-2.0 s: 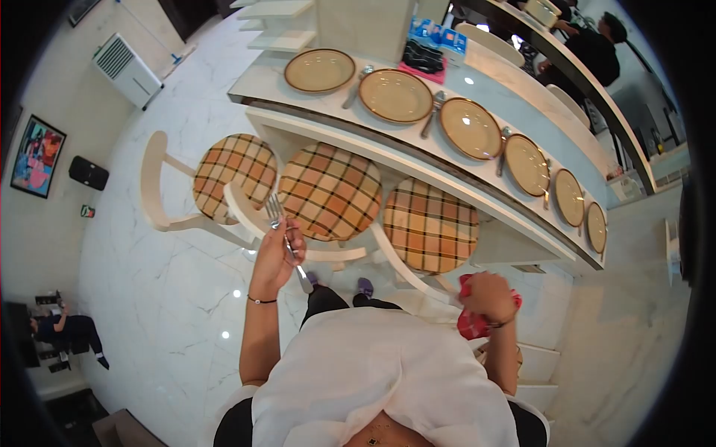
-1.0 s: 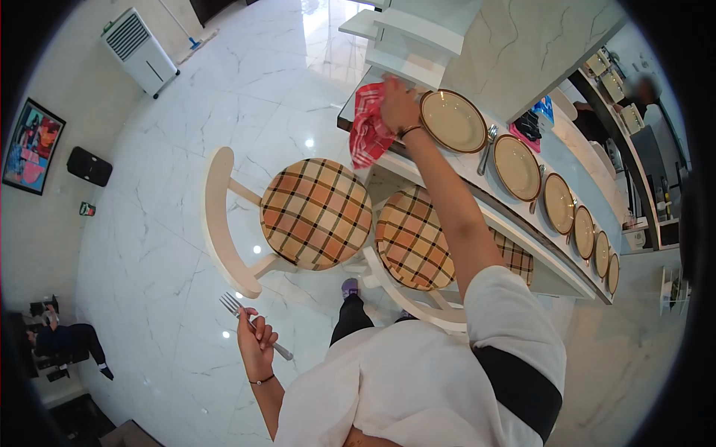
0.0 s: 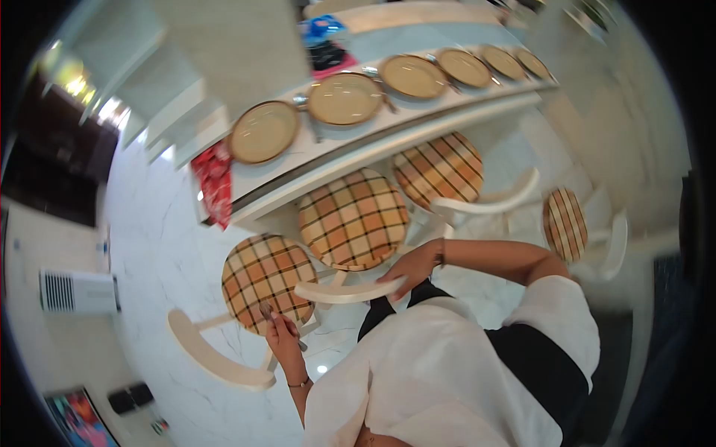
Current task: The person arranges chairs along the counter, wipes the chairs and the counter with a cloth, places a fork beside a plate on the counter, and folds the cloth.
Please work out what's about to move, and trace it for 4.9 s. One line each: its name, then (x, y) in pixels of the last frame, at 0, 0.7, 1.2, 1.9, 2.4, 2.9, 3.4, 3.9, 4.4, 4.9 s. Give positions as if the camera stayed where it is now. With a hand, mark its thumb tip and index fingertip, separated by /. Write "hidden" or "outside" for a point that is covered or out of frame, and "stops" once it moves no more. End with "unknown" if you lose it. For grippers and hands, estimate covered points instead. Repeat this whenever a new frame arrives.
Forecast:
silver fork: (283, 329) (496, 212) (525, 183) (518, 181) (519, 180) (541, 185) (614, 256) (612, 263) (602, 270) (590, 273)
left hand: (273, 313)/(287, 322) (504, 211)/(496, 224) (530, 178)/(522, 185) (521, 173)/(514, 183) (520, 171)/(517, 185) (543, 175)/(537, 182) (616, 257)/(614, 253) (617, 269)/(614, 263) (603, 278)/(600, 271) (591, 280)/(588, 273)
right hand: (399, 298)/(382, 284) (519, 218)/(518, 203) (614, 256)/(609, 256) (617, 243)/(608, 241) (615, 261)/(607, 256) (609, 266)/(604, 265) (623, 238)/(617, 236) (617, 242)/(613, 241) (614, 254)/(612, 257) (602, 257)/(596, 258)

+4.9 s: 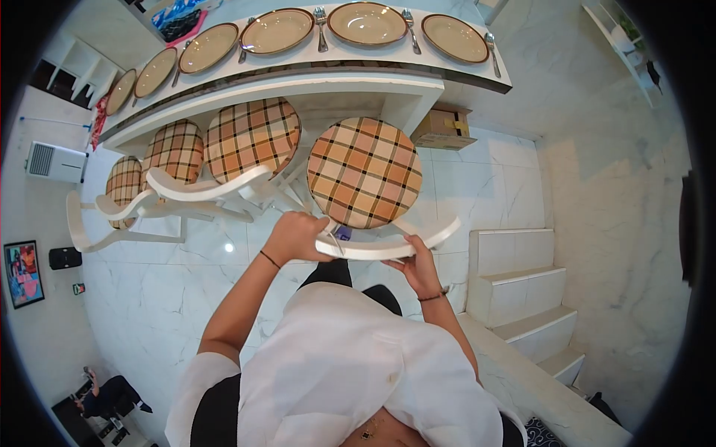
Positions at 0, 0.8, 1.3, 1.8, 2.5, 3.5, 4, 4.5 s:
silver fork: (326, 234) (322, 231) (321, 227) (245, 239) (114, 288) (88, 209) stops
white chair with plaid seat: (364, 172) (364, 169) (362, 169) (355, 154) stops
white chair with plaid seat: (253, 139) (253, 139) (253, 139) (253, 139) (247, 141) (237, 143) (251, 142) (246, 152)
left hand: (330, 254)/(319, 230) (326, 252)/(314, 231) (325, 251)/(313, 229) (254, 236)/(246, 241) (114, 282)/(117, 289) (97, 202)/(92, 210) stops
right hand: (409, 236)/(399, 235) (428, 233)/(416, 232) (426, 229)/(413, 230) (385, 164)/(398, 141) (222, 206)/(230, 193) (195, 174)/(224, 178) (219, 183)/(246, 180) (214, 208)/(245, 204)

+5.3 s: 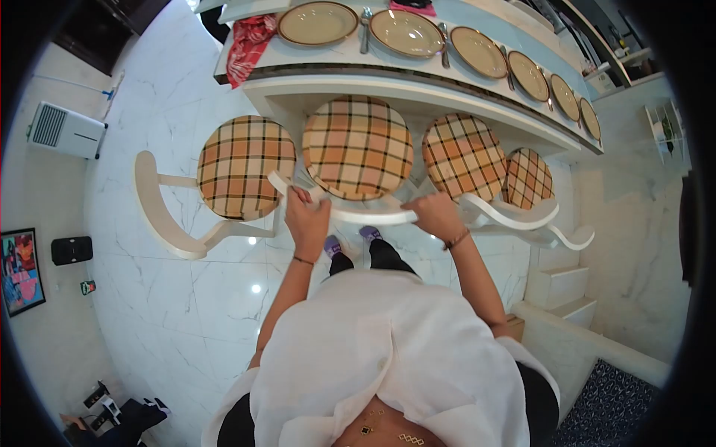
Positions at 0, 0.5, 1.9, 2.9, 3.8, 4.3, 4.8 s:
silver fork: (307, 197) (296, 190) (392, 174) (146, 208) (138, 205) (142, 208) (166, 171)
red checked cloth: (249, 46) (249, 46) (249, 46) (228, 46) (364, 110) (255, 94) (193, 130)
left hand: (324, 199)/(306, 199) (319, 203)/(301, 202) (168, 224)/(151, 210) (129, 196)/(141, 192) (122, 189)/(135, 189) (125, 191)/(139, 190) (182, 165)/(173, 149)
right hand: (414, 217)/(406, 210) (409, 220)/(401, 211) (383, 173)/(373, 184) (227, 61)/(222, 53) (409, 67)/(407, 76) (211, 108)/(211, 114) (181, 118)/(195, 123)

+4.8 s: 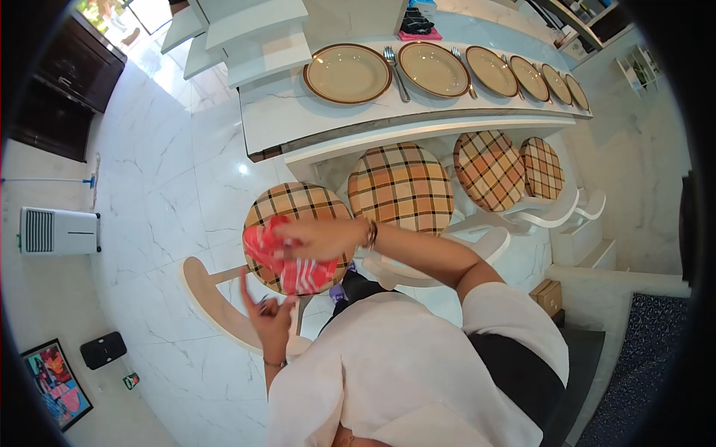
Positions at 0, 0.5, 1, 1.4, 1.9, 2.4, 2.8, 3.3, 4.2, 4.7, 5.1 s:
silver fork: (270, 307) (261, 300) (256, 298) (262, 293) (251, 333) (257, 327) (259, 327) (261, 320) (451, 393) (466, 425) (416, 428)
red checked cloth: (286, 257) (288, 275) (286, 270) (298, 252) (251, 143) (261, 59) (223, 190) (400, 251) (455, 389) (447, 417) (446, 421)
left hand: (287, 296)/(263, 279) (274, 277)/(275, 281) (266, 273)/(269, 278) (258, 266)/(254, 256) (227, 324)/(230, 313) (251, 325)/(259, 316) (249, 318)/(258, 311) (252, 306)/(258, 316) (461, 386)/(447, 399) (472, 434)/(471, 423) (416, 436)/(418, 427)
right hand: (277, 255)/(288, 250) (368, 105)/(357, 93) (374, 108)/(368, 82) (302, 246)/(287, 236) (245, 132)/(242, 113) (259, 53)/(275, 31) (201, 168)/(201, 167) (423, 250)/(414, 232) (490, 392)/(491, 389) (453, 429)/(451, 424) (483, 440)/(484, 438)

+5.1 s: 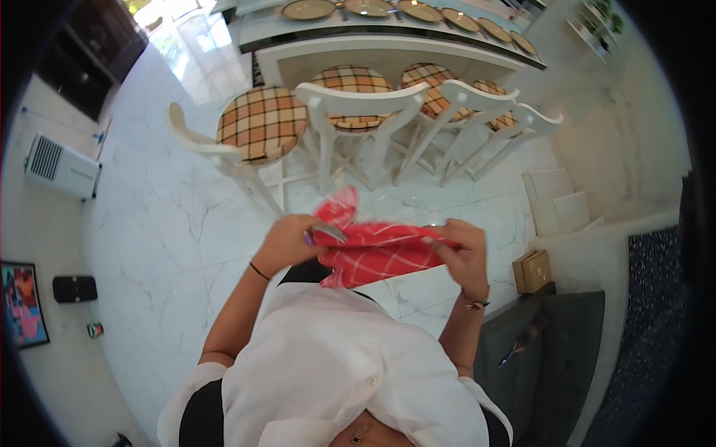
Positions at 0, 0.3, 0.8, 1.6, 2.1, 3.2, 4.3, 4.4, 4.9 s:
silver fork: (324, 231) (218, 192) (133, 135) (196, 104) (197, 66) (269, 24) (275, 25) stops
red checked cloth: (375, 247) (318, 206) (207, 168) (207, 150) (207, 150) (207, 150) (187, 145) (188, 134) (222, 123)
left hand: (326, 252)/(327, 233) (213, 204)/(207, 196) (136, 142)/(131, 140) (185, 104)/(189, 110) (191, 55)/(201, 56) (178, 134)/(176, 143) (146, 112)/(145, 110) (149, 109)/(148, 107) (140, 118)/(142, 107)
right hand: (426, 243)/(426, 230) (417, 192)/(406, 180) (265, 119)/(265, 119) (203, 100)/(205, 101) (203, 73)/(204, 75) (270, 25)/(272, 25) (167, 119)/(159, 109) (187, 91)/(180, 83) (248, 87)/(266, 54)

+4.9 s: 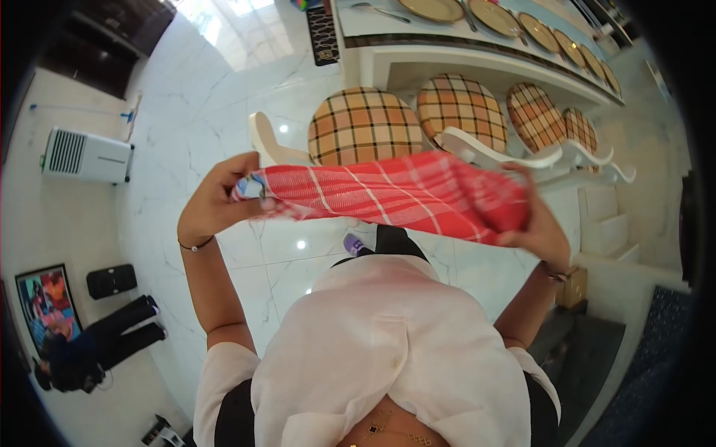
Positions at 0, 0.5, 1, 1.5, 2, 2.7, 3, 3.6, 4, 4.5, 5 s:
red checked cloth: (386, 197) (343, 188) (263, 133) (262, 133) (259, 125) (518, 219) (530, 134) (465, 168) (512, 166) (533, 164) (449, 137)
left hand: (263, 206)/(262, 184) (268, 180)/(254, 167) (298, 203)/(289, 195) unknown
right hand: (499, 232)/(506, 161) (372, 187)/(368, 175) (262, 139)/(259, 135) (261, 145)/(261, 134) (262, 132)/(266, 112) (571, 175)/(560, 164) (548, 113)/(539, 108) (477, 125)/(450, 120) (515, 150)/(493, 147) (551, 146)/(542, 148) (485, 130)/(463, 121)

